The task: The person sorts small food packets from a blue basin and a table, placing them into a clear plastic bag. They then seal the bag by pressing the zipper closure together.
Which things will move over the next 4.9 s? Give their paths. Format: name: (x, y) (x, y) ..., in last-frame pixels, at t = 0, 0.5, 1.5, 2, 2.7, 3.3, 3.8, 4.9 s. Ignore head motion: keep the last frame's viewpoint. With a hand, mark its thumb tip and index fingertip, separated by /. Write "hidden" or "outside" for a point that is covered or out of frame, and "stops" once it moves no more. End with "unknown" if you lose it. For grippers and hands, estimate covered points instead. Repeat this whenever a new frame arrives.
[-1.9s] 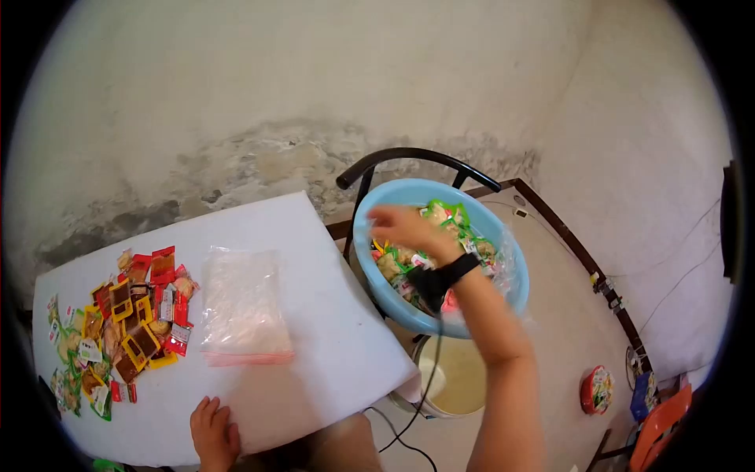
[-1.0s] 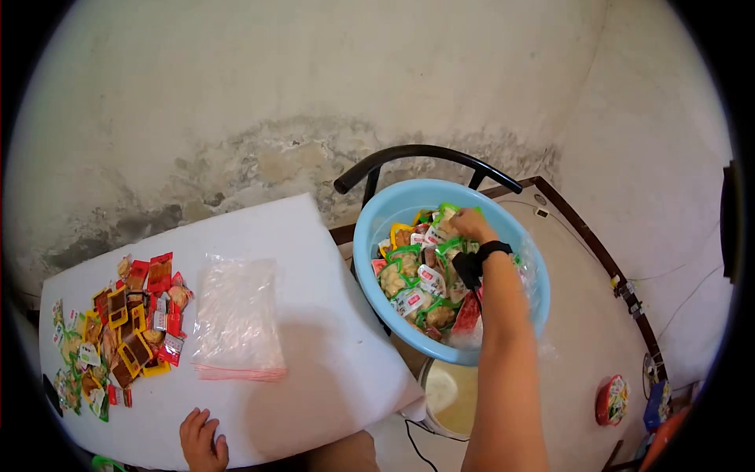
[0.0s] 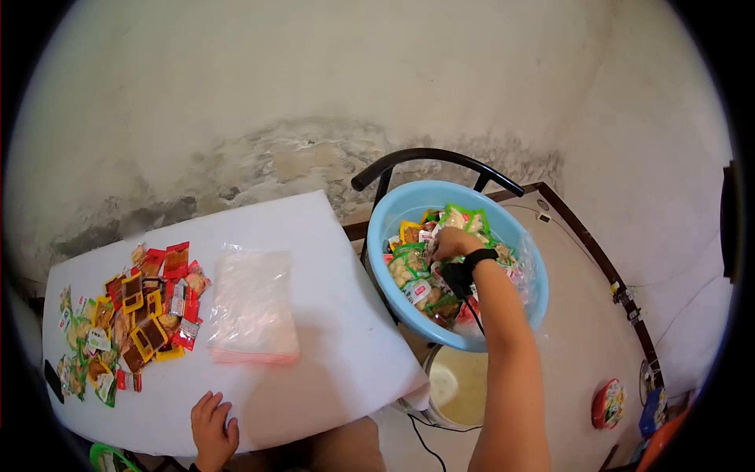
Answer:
small clear packet with yellow snack: hidden hidden (190, 352) (180, 377) stops
small silver and brown snack packet: (433, 245) (428, 235) (185, 338) (188, 344) stops
right hand: (434, 258)/(438, 246) (430, 244)/(428, 234) (183, 354)/(182, 337) (369, 353)/(363, 319) (508, 325)/(512, 287) (460, 292)/(463, 244) (487, 247)/(489, 231) (448, 228)/(449, 221)

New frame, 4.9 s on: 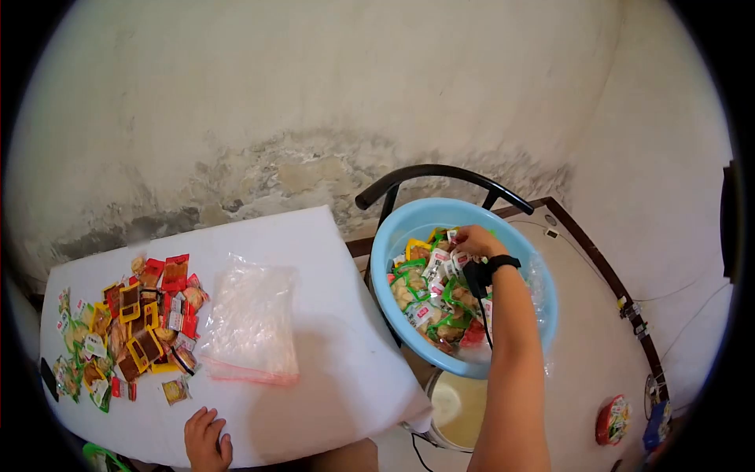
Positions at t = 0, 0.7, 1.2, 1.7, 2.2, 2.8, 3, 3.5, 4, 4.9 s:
small red snack packet: (454, 241) (384, 240) (160, 304) stops
clear zip bag: (251, 323) (251, 323) (251, 323) (255, 313) (245, 324) (244, 367) (247, 374) (233, 387) (246, 375) (258, 375)
left hand: (223, 436)/(221, 423) (225, 437)/(218, 424) (225, 438)/(218, 423) (224, 438)/(216, 424) (222, 426)/(211, 407) (225, 422)/(226, 414) (231, 425)/(221, 409) (216, 430)/(163, 413) (225, 418)/(226, 414) (243, 425)/(245, 421)
right hand: (455, 248)/(456, 241) (405, 234)/(398, 231) (183, 294)/(187, 284) (260, 375)/(258, 366) (258, 390)/(259, 389) (251, 422)/(255, 423) (261, 420)/(262, 418) (269, 439)/(267, 443) (265, 414)/(262, 408) (473, 301)/(487, 291)

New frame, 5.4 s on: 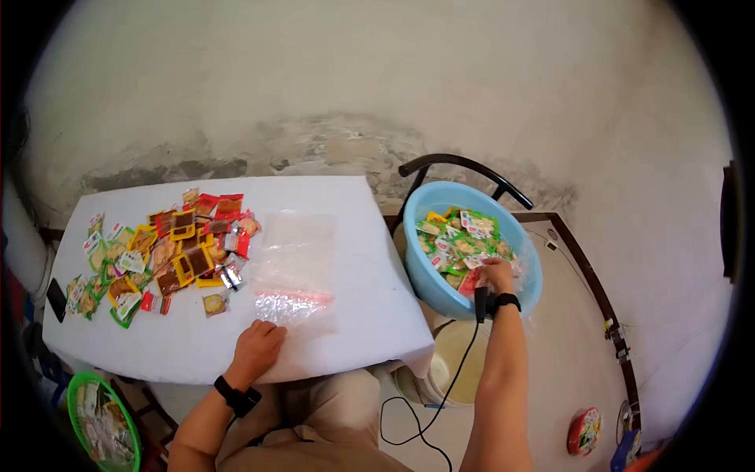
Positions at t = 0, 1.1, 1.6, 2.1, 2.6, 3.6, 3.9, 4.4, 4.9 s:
clear zip bag: (294, 304) (282, 306) (277, 312) (283, 315) (284, 321) (295, 341) (288, 345) (282, 345) (280, 338)
pink and white snack packet: (473, 281) (309, 366) (312, 382) (334, 361) (332, 354) (316, 353) (310, 356) (304, 332) (296, 322)
left hand: (282, 336)/(283, 330) (275, 333)/(276, 324) (268, 342)/(271, 334) (282, 349)/(284, 344) (299, 357)/(299, 352) (312, 388)/(320, 381) (324, 400)/(335, 391) (327, 403)/(335, 399) (314, 394)/(321, 388)
right hand: (483, 265)/(484, 259) (314, 343)/(312, 338) (316, 366)/(308, 353) (348, 367)/(351, 353) (343, 360)/(348, 347) (331, 375)/(328, 359) (324, 369)/(319, 353) (311, 356)/(300, 346) (305, 347)/(293, 340)

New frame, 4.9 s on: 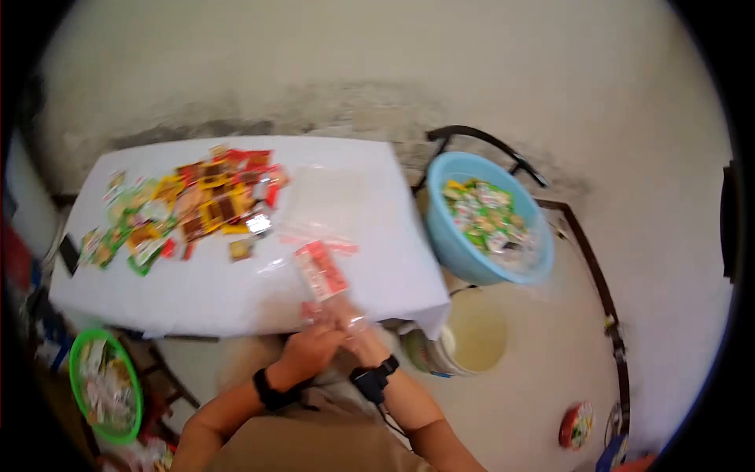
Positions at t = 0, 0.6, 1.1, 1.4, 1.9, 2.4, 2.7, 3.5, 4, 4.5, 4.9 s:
green packet of lumpy snacks: hidden (500, 235) (517, 226) (417, 335) (349, 329) (299, 301) (282, 283) stops
green packet of pale slices: hidden hidden hidden hidden hidden hidden hidden hidden (494, 214) (504, 228) (393, 307)
left hand: (335, 341)/(344, 333) (328, 328)/(329, 324) (331, 323)/(330, 321) (334, 326)/(334, 324) (343, 339)/(351, 333) (340, 338)/(349, 330) (335, 336)/(343, 326) (327, 325)/(328, 323) (330, 319)/(332, 316) (334, 322)/(333, 318) (328, 316)/(326, 305)
right hand: (329, 293)/(316, 289) (483, 241)/(487, 234) (530, 221)/(530, 213) (442, 308)/(442, 301) (378, 332)/(376, 320) (337, 326)/(330, 302) (316, 310)/(307, 290) (508, 217)/(511, 218) (478, 221)/(484, 226) (522, 229)/(518, 224) (405, 319)/(405, 315)

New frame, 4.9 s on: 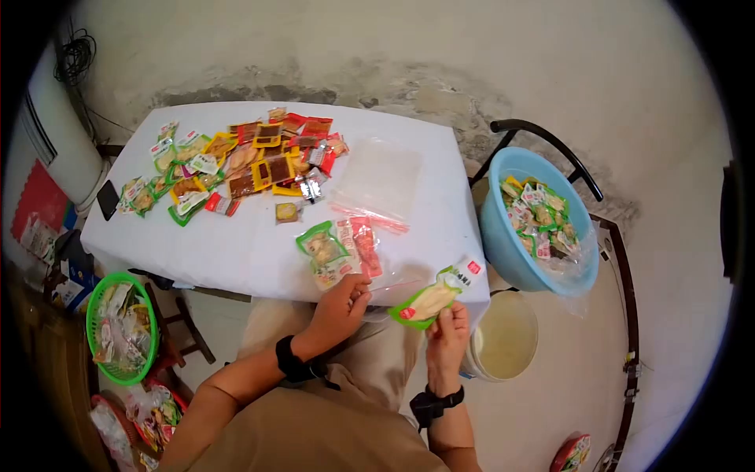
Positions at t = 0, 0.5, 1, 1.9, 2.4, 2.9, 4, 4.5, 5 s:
green packet of pale slices: (435, 295) (406, 303) (366, 277) (362, 245) (358, 238) stops
white and magenta snack packet: hidden hidden hidden hidden hidden (527, 220) (435, 325) (395, 306) (377, 298)
left hand: (367, 294)/(367, 281) (381, 306)/(388, 297) (370, 309)/(376, 299) (367, 309)/(374, 302) (362, 305)/(365, 295) (368, 303)/(368, 298) (374, 296)/(372, 293) (371, 311)/(376, 304) (372, 320)/(380, 310)
right hand: (445, 310)/(445, 306) (391, 317)/(389, 315) (363, 301)/(357, 299) (377, 262)/(363, 259) (488, 266)/(481, 253) (518, 221)/(519, 226) (469, 315)/(467, 306) (427, 308)/(426, 296) (413, 305)/(415, 294)

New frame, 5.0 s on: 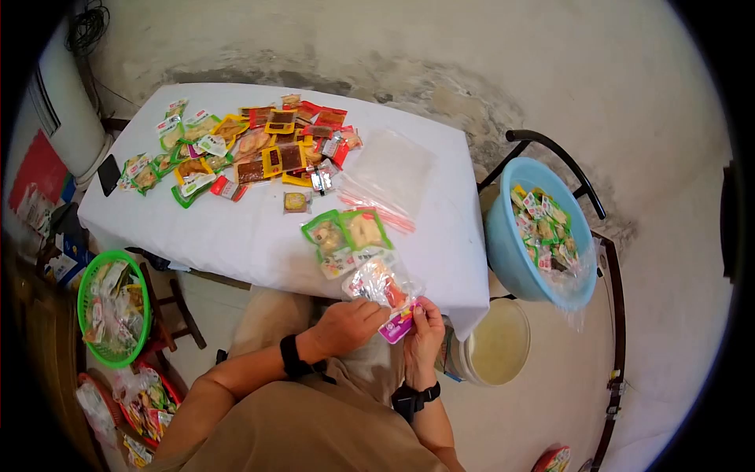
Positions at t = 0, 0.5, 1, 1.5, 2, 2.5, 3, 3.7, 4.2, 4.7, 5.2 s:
clear zip bag: (360, 257) (348, 258) (344, 255) (350, 259) (334, 240) (311, 261) (349, 264) (299, 255) (277, 237) (287, 242) (286, 242)
pink and white snack packet: hidden hidden hidden hidden hidden (348, 276) (376, 278) (336, 262) (307, 251) (317, 256) (321, 256)
green packet of lumpy snacks: (328, 242) (328, 242) hidden hidden hidden (312, 285) (338, 290) (301, 275) (276, 264) stops
white and magenta snack packet: (383, 297) (354, 267) (332, 242) (332, 245) (322, 245) hidden hidden hidden hidden hidden hidden
left hand: (377, 319)/(386, 309) (375, 312)/(383, 303) (364, 310)/(370, 304) (348, 317)/(363, 303) (294, 216)/(294, 206) (241, 225)/(244, 210) unknown
right hand: (417, 306)/(419, 296) (374, 289)/(371, 281) (360, 276)/(363, 257) (411, 295)/(409, 271) (410, 233)/(407, 229) (392, 210)/(383, 215) (401, 212)/(394, 219) (360, 184)/(351, 191) (339, 179)/(331, 185) (330, 190)/(331, 183) (341, 185)/(340, 181)

